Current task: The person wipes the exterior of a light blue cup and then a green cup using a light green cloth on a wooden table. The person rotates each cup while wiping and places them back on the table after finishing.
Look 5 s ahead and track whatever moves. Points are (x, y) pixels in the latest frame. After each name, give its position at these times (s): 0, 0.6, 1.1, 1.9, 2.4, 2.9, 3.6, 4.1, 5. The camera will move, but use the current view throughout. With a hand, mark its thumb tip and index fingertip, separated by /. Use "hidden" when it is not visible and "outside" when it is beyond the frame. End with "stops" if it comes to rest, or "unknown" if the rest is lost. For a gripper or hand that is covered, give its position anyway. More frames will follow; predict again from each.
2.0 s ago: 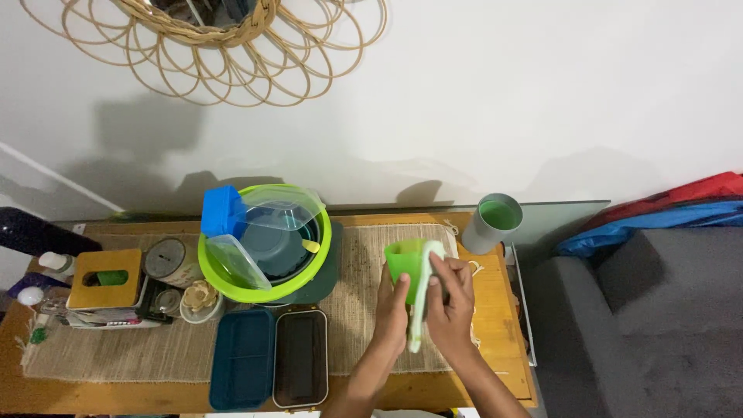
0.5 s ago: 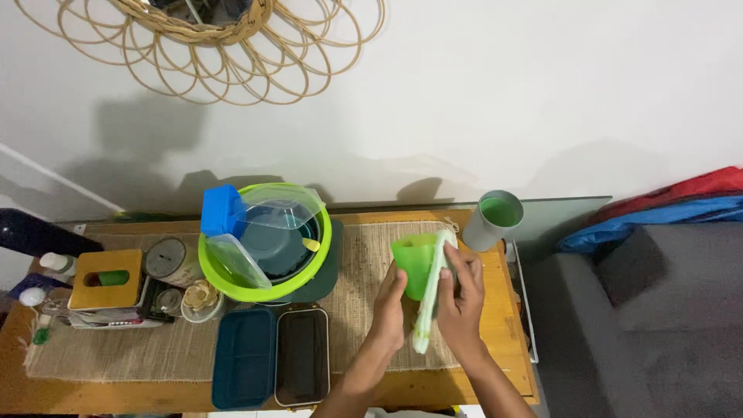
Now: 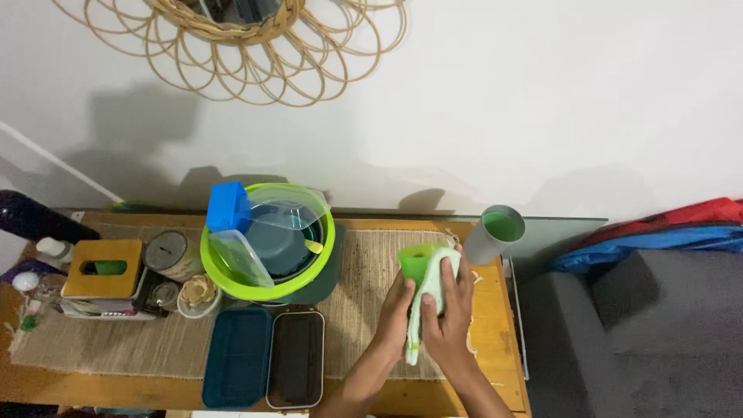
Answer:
green plastic cup: (417, 268) (413, 264) (411, 262) (414, 278) (413, 276) (412, 277) (404, 271) (406, 266) (402, 263)
light green cloth: (427, 293) (426, 297) (425, 292) (429, 299) (431, 300) (427, 302) (423, 288) (423, 277) (420, 277)
left hand: (411, 281)/(424, 263) (413, 280)/(415, 256) (411, 276)/(406, 245) (405, 284)/(416, 265) (401, 281)/(412, 258) (400, 283)/(407, 259) (415, 291)/(416, 268) (418, 283)/(415, 261) (410, 282)/(412, 263)
right hand: (429, 293)/(447, 259) (436, 294)/(446, 265) (435, 289)/(443, 258) (441, 294)/(447, 257) (441, 298)/(449, 261) (438, 300)/(446, 262) (427, 306)/(432, 272) (430, 295)/(427, 266) (423, 300)/(427, 268)

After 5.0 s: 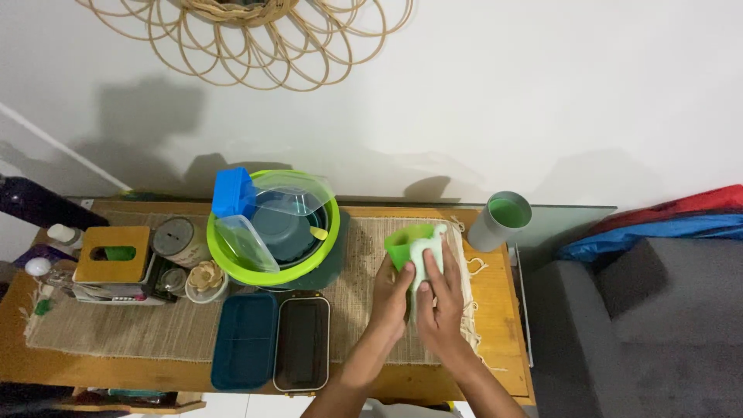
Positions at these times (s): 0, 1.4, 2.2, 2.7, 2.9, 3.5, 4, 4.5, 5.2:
green plastic cup: (404, 247) (406, 252) (402, 251) (408, 257) (415, 259) (425, 264) (411, 262) (411, 275) (404, 274)
light green cloth: (423, 260) (422, 276) (421, 266) (424, 287) (426, 308) (449, 311) (427, 299) (430, 262) (425, 271)
left hand: (412, 266)/(415, 248) (400, 265)/(409, 243) (406, 271)/(409, 250) (403, 273)/(406, 252) (407, 264)/(404, 241) (419, 284)/(437, 256) (425, 274)/(400, 234) (427, 287)/(406, 247) (423, 289)/(400, 249)
right hand: (425, 283)/(429, 251) (432, 276)/(438, 242) (426, 281)/(431, 248) (437, 275)/(440, 241) (443, 264)/(441, 238) (453, 265)/(441, 264) (440, 278)/(435, 263) (448, 274)/(429, 256) (434, 288)/(421, 272)

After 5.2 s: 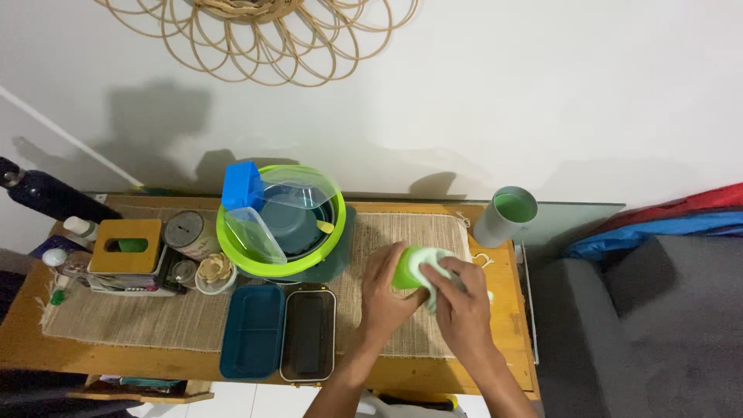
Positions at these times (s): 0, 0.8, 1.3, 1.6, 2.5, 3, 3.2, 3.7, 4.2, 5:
green plastic cup: (406, 268) (417, 280) (416, 266) (424, 233) (424, 235) (423, 242) (412, 255) (408, 260) (414, 261) (414, 252)
light green cloth: (427, 265) (431, 261) (432, 250) (422, 248) (421, 251) (424, 256) (430, 258) (430, 262) (427, 267) (415, 261)
left hand: (426, 283)/(402, 244) (432, 288)/(421, 253) (430, 278)/(414, 239) (438, 262)/(421, 234) (439, 263)/(413, 228) (440, 274)/(420, 246) (431, 273)/(405, 237) (424, 278)/(402, 240) (433, 278)/(408, 243) (434, 276)/(409, 243)
right hand: (436, 281)/(424, 266) (441, 276)/(428, 263) (443, 267)/(430, 251) (429, 264)/(413, 252) (430, 266)/(413, 253) (429, 274)/(418, 261) (436, 275)/(423, 261) (439, 276)/(425, 263) (441, 282)/(427, 269) (430, 273)/(414, 262)

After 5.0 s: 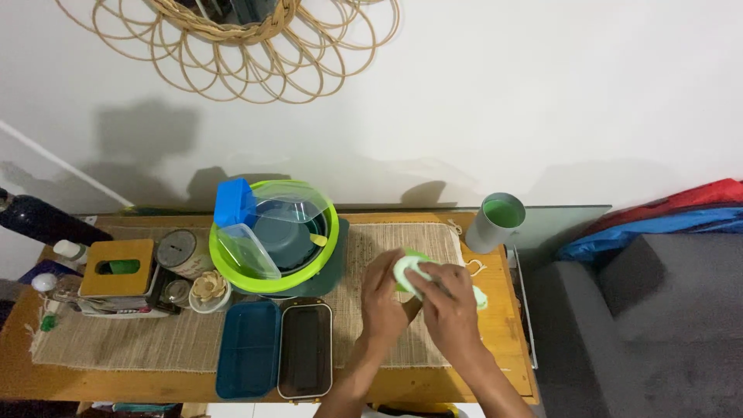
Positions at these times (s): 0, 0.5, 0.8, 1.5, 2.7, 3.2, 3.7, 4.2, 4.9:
light green cloth: (410, 271) (409, 270) (405, 280) (414, 263) (403, 280) (396, 281) (443, 295) (439, 320) (427, 327)
left hand: (429, 285)/(403, 253) (423, 279)/(406, 252) (418, 275)/(397, 249) (417, 283)/(395, 248) (406, 271)/(389, 248) (405, 270)/(391, 252) (417, 285)/(379, 247) (414, 274)/(388, 246) (411, 280)/(398, 242)
right hand: (425, 282)/(409, 272) (421, 284)/(410, 268) (418, 290)/(404, 279) (430, 278)/(415, 259) (418, 291)/(401, 275) (407, 292)/(394, 277) (457, 263)/(455, 251) (452, 276)/(434, 264) (414, 292)/(413, 275)

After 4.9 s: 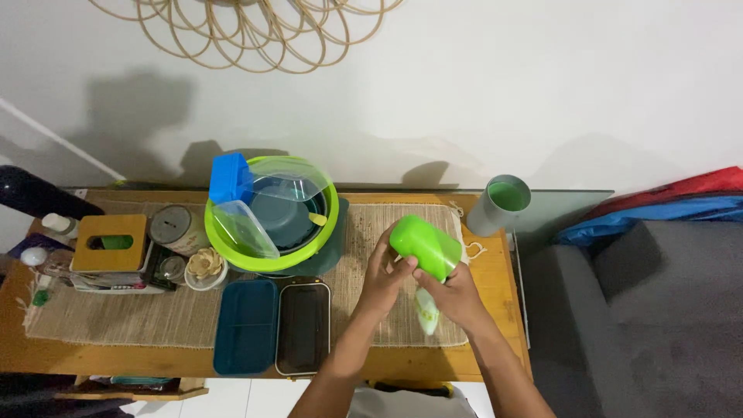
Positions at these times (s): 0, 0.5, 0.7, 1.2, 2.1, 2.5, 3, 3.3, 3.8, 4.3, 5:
light green cloth: (427, 309) (437, 318) (433, 312) (424, 318) (420, 320) (424, 319) (421, 316) (455, 266) (459, 270) (455, 274) (409, 316)
left hand: (414, 262)/(401, 223) (409, 269)/(407, 228) (416, 264)/(409, 223) (411, 262)/(399, 226) (414, 260)/(400, 227) (415, 255)/(401, 227) (412, 251)/(401, 225) (414, 240)/(404, 225) (418, 246)/(407, 226) (416, 252)/(405, 228) (404, 257)/(395, 223)
right hand: (415, 274)/(414, 257) (424, 284)/(418, 257) (422, 279)/(422, 257) (411, 278)/(408, 261) (409, 277)/(402, 262) (408, 274)/(400, 261) (406, 275)/(407, 274) (407, 273)/(405, 271) (410, 274)/(404, 268) (411, 279)/(402, 265) (401, 273)/(398, 262)

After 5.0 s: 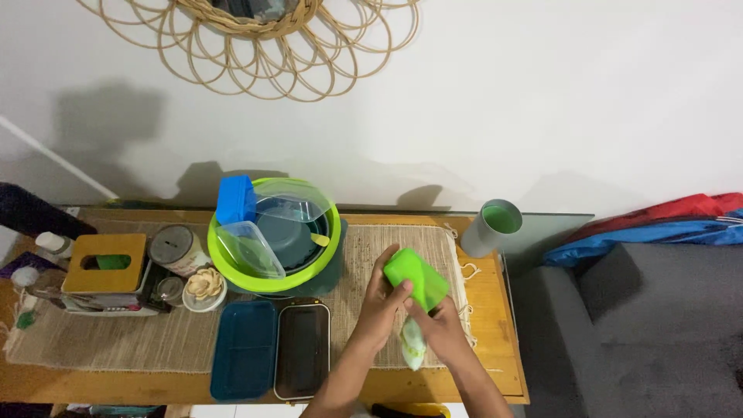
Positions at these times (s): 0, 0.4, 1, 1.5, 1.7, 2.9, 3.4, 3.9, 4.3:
green plastic cup: (417, 279) (417, 274) (422, 262) (418, 269) (418, 274) (408, 276) stops
light green cloth: (412, 343) (410, 336) (417, 321) (414, 331) (413, 332) (408, 338) stops
left hand: (409, 283)/(397, 248) (408, 274)/(400, 242) (415, 261)/(406, 232) (410, 272)/(401, 239) (413, 270)/(401, 244) (400, 282)/(389, 246) (403, 279)/(390, 243) stops
right hand: (404, 299)/(400, 288) (400, 295)/(400, 290) (411, 281)/(407, 275) (408, 287)/(404, 275) (406, 298)/(404, 295) (395, 303)/(392, 291) (396, 295)/(392, 283) stops

